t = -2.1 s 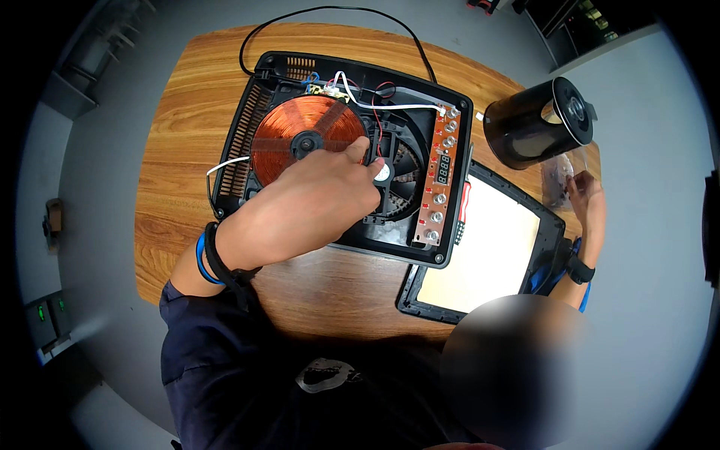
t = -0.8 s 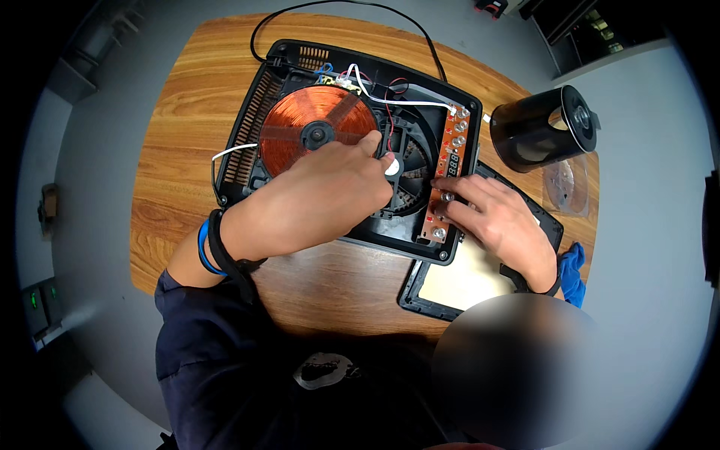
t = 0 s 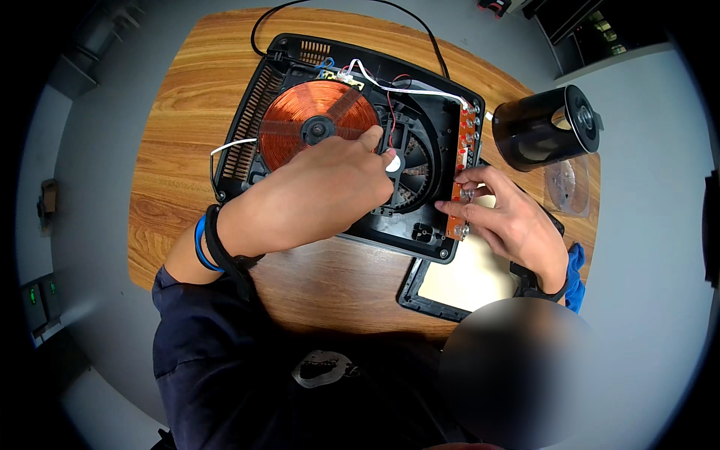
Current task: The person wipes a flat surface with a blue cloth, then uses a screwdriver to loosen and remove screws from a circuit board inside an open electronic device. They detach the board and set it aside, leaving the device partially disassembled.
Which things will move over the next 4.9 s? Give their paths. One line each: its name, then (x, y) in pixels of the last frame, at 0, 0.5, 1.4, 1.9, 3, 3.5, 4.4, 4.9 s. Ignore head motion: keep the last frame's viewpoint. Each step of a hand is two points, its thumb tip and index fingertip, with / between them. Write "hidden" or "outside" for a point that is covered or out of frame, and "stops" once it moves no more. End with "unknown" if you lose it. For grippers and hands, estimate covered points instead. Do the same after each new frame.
narrow orange display circuit board: (465, 171) (470, 169) (470, 168) (469, 168) (480, 183) (500, 173) (476, 175) (478, 174)
left hand: (360, 193)/(371, 187) (357, 191)/(368, 185) (361, 190)/(372, 184) (362, 192)/(371, 185) (357, 198)/(373, 183) (335, 191)/(386, 158) (311, 103)/(326, 66) (307, 92)/(306, 69)
right hand: (471, 219)/(450, 209) (476, 220)/(473, 211) (479, 214)/(479, 205) (479, 219)/(480, 210) (498, 239)/(499, 230) (511, 229)/(515, 223) (478, 226)/(474, 219) (491, 220)/(484, 215)

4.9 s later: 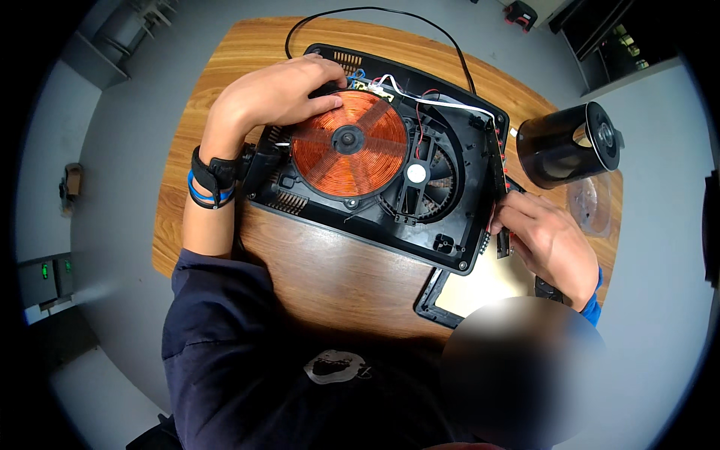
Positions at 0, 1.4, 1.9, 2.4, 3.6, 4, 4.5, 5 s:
narrow orange display circuit board: (499, 188) (513, 192) (503, 183) (512, 174) (521, 152) (519, 172) (509, 173) (492, 215)
black power cord: (379, 9) (379, 9) (379, 9) (375, 12) (366, 18) (370, 18) (357, 11) (357, 11)
left hand: (337, 102)/(336, 79) (299, 80)/(324, 58) (299, 73)/(320, 62) (297, 77)/(311, 64) (310, 87)/(321, 71) (315, 96)/(328, 79) (312, 116)/(327, 97) (318, 141)/(336, 103)
right hand: (510, 234)/(503, 229) (536, 238)/(522, 230) (523, 234)/(508, 225) (537, 230)/(523, 216) (541, 197)/(535, 192) (534, 217)/(527, 209) (519, 224)/(506, 209) (493, 191)/(486, 174)

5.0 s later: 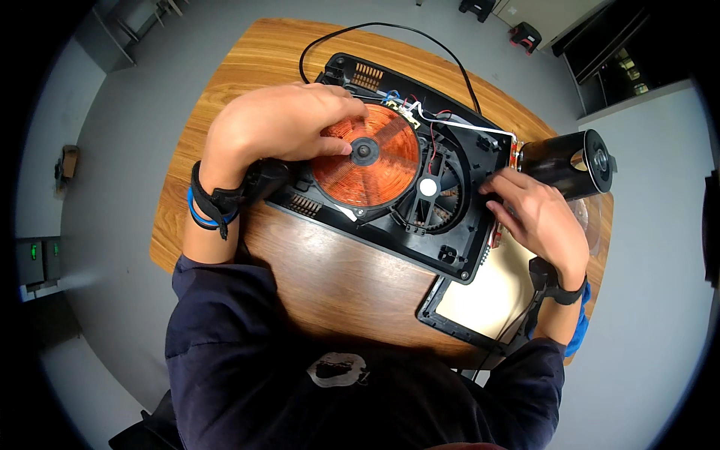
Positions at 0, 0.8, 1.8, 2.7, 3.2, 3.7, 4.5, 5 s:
round copper induction coil: (364, 152) (364, 160) (376, 157) (468, 169) (455, 176) (454, 175) (450, 175) (440, 174)
left hand: (339, 147)/(358, 112) (336, 151)/(348, 132) (349, 141)/(349, 115) (369, 134)/(377, 112) (334, 168)/(360, 135) (330, 169)/(345, 134) (326, 167)/(353, 131) (319, 172)/(345, 136)
right hand: (497, 207)/(492, 192) (389, 216)/(347, 137) (389, 167)/(365, 111) (473, 173)/(470, 117) (473, 173)/(476, 136) (470, 169)/(473, 140) (471, 175)/(471, 140) (522, 219)/(530, 215)

